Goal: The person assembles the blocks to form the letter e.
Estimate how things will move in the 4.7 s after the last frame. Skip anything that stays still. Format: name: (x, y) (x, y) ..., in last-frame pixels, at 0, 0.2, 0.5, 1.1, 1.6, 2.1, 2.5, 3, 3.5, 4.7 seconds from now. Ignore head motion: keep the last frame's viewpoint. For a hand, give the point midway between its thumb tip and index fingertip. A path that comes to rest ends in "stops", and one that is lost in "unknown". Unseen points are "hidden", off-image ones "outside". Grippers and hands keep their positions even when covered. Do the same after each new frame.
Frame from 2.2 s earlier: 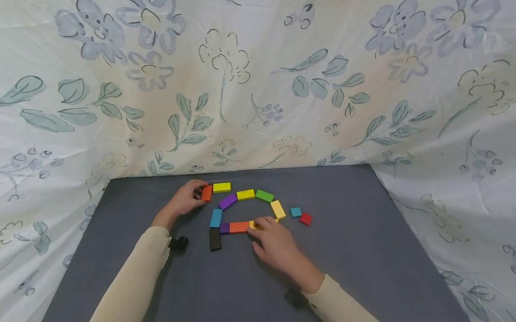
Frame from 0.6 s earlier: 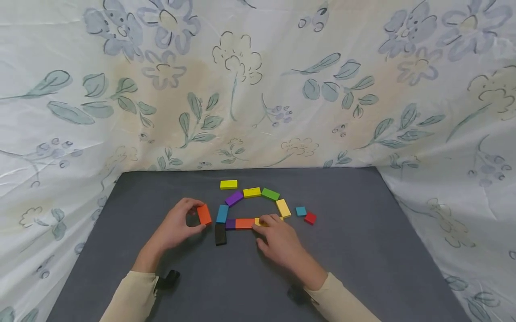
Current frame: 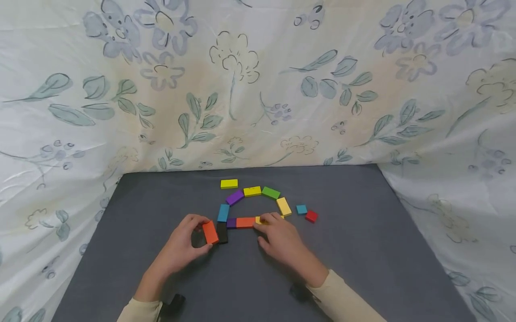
orange rectangular block: (210, 233) (215, 235) (218, 239) (225, 249) stops
left hand: (211, 235) (216, 238) (220, 243) (227, 252) (228, 257) (228, 259) (229, 258) (226, 251) (212, 201) (232, 182)

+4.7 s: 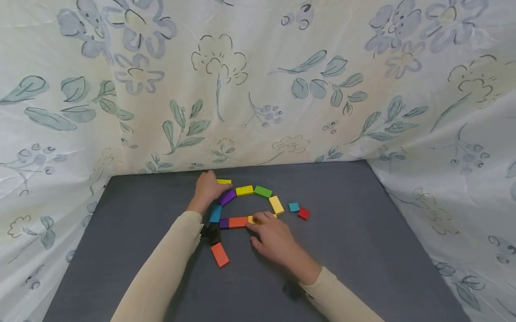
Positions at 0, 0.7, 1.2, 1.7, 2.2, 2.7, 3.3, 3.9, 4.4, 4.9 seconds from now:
yellow rectangular block: (223, 182) (216, 184) (209, 186) (207, 189) (207, 204) (212, 226) (218, 245) (228, 262) (236, 267) (237, 269)
left hand: (223, 182) (216, 183) (208, 186) (206, 190) (207, 205) (214, 228) (221, 247) (231, 264) (239, 270) (238, 270)

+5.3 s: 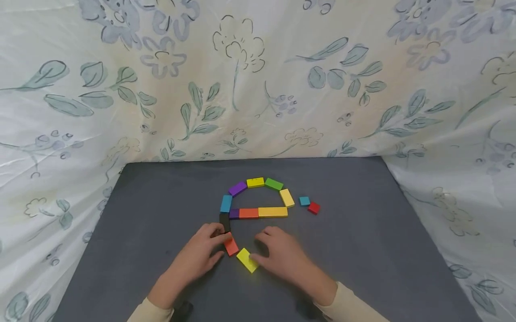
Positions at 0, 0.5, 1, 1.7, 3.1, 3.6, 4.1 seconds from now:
left hand: (229, 247) (236, 250) (237, 249) (237, 250) (251, 281) stops
right hand: (254, 250) (253, 265) (256, 261) (256, 261) (318, 209) (318, 210) (316, 216)

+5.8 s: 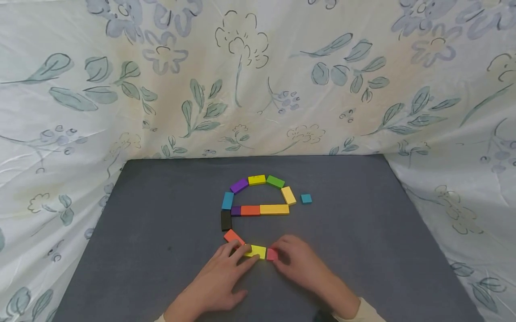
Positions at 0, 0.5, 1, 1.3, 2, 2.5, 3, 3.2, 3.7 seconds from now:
small teal square block: (306, 198) (306, 198) (306, 198) (306, 198) (306, 198) (308, 201) (305, 209) (304, 212) (296, 231)
right hand: (273, 258) (272, 258) (280, 246) (311, 209) (308, 199) (310, 203) (307, 212) (306, 217) (297, 235)

